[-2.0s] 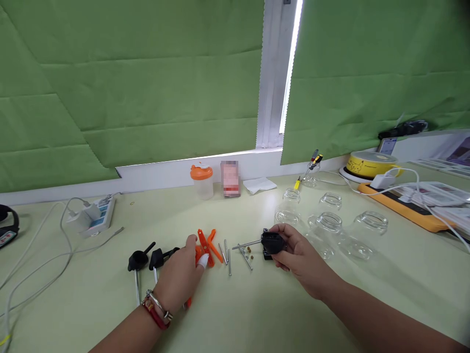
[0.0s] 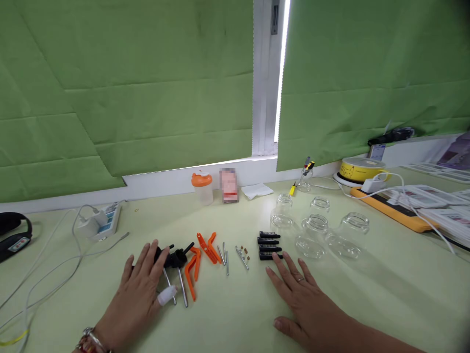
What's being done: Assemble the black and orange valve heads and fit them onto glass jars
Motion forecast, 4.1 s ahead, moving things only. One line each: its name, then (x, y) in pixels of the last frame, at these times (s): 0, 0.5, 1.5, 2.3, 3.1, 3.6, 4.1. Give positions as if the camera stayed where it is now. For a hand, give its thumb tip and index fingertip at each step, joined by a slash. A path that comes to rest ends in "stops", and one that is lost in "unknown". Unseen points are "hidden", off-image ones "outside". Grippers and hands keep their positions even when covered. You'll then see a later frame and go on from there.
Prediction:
left hand: (173, 284)/(169, 248) (184, 288)/(187, 252) outside/(229, 336) outside/(233, 309) (229, 347)/(238, 277) outside/(252, 324) outside/(252, 333)
right hand: (277, 319)/(266, 270) (288, 310)/(281, 264) unknown

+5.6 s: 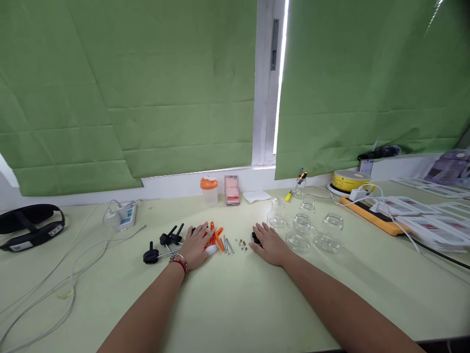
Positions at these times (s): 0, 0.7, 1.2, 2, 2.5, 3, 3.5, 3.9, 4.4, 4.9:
black valve head with metal stem: (151, 256) hidden hidden (170, 239) (167, 239) (169, 239) (170, 240) (169, 238) (165, 240) (167, 242)
black valve head with metal stem: (175, 238) (174, 235) (189, 233) stops

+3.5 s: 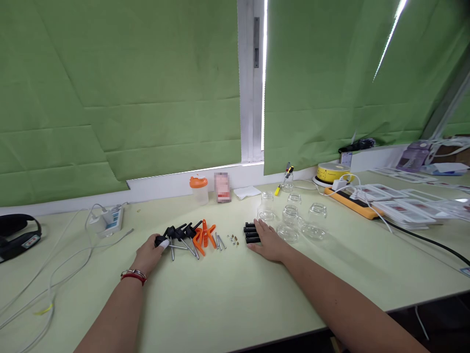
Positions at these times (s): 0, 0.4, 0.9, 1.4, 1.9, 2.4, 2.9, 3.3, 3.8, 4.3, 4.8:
black valve head with metal stem: (160, 241) (159, 240) (155, 242) (157, 244) (169, 233) (199, 227) (213, 247) (214, 252) (213, 256) stops
left hand: (164, 244)/(163, 237) (164, 242)/(159, 233) (160, 243)/(156, 232) (153, 253)/(162, 241) (174, 238)/(170, 230) (201, 222)/(203, 218) (215, 234)/(221, 238) (228, 255)/(223, 255) (222, 250)/(221, 255) stops
right hand: (248, 244)/(255, 220) (248, 245)/(255, 220) (247, 238)/(242, 231) (238, 243)/(239, 248) (240, 246)/(242, 251) (244, 223)/(243, 226) (242, 226)/(245, 230) (241, 231)/(245, 235) (244, 237)/(247, 237) (244, 243)/(245, 240) (243, 241)/(246, 244)

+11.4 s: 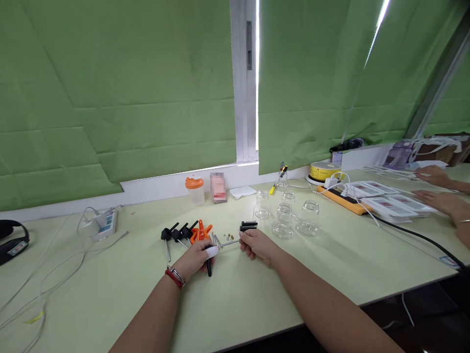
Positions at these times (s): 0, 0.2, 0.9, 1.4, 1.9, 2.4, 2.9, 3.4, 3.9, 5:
black valve head with metal stem: (209, 255) (209, 254) (209, 255) (209, 255) (208, 255) (208, 252) (184, 235) (137, 250) (136, 251) (134, 257)
left hand: (221, 247)/(217, 253) (221, 248)/(217, 254) (221, 248)/(217, 254) (221, 248)/(217, 255) (221, 248)/(217, 254) (221, 253)/(217, 254) (196, 229)/(192, 227) (146, 246)/(137, 252) (144, 247)/(140, 252) (170, 243)/(166, 231)
right hand: (239, 233)/(242, 243) (238, 238)/(241, 241) (239, 238)/(243, 244) (240, 238)/(242, 246) (239, 238)/(242, 247) (239, 237)/(242, 247) (241, 228)/(241, 240) (240, 230)/(240, 243) (258, 216)/(256, 224) (237, 248)/(238, 252)

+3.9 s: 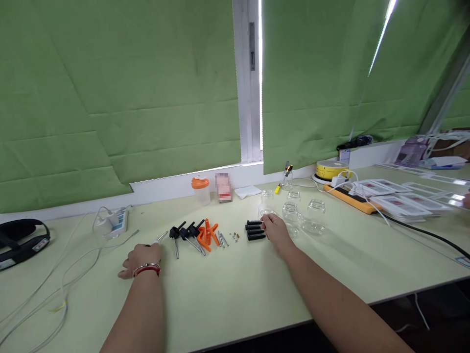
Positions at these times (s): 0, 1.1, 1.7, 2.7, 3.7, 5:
black valve head with metal stem: (174, 233) (175, 239) (179, 233) (215, 246) (218, 254) (218, 255)
left hand: (154, 244)/(150, 248) (178, 240)/(174, 229) (188, 229)/(180, 220) (226, 246)/(218, 253) stops
right hand: (263, 215)/(261, 222) (242, 246)/(243, 249) (236, 239)/(234, 243) (245, 226)/(247, 231) (247, 241)/(249, 241) (244, 239)/(249, 247)

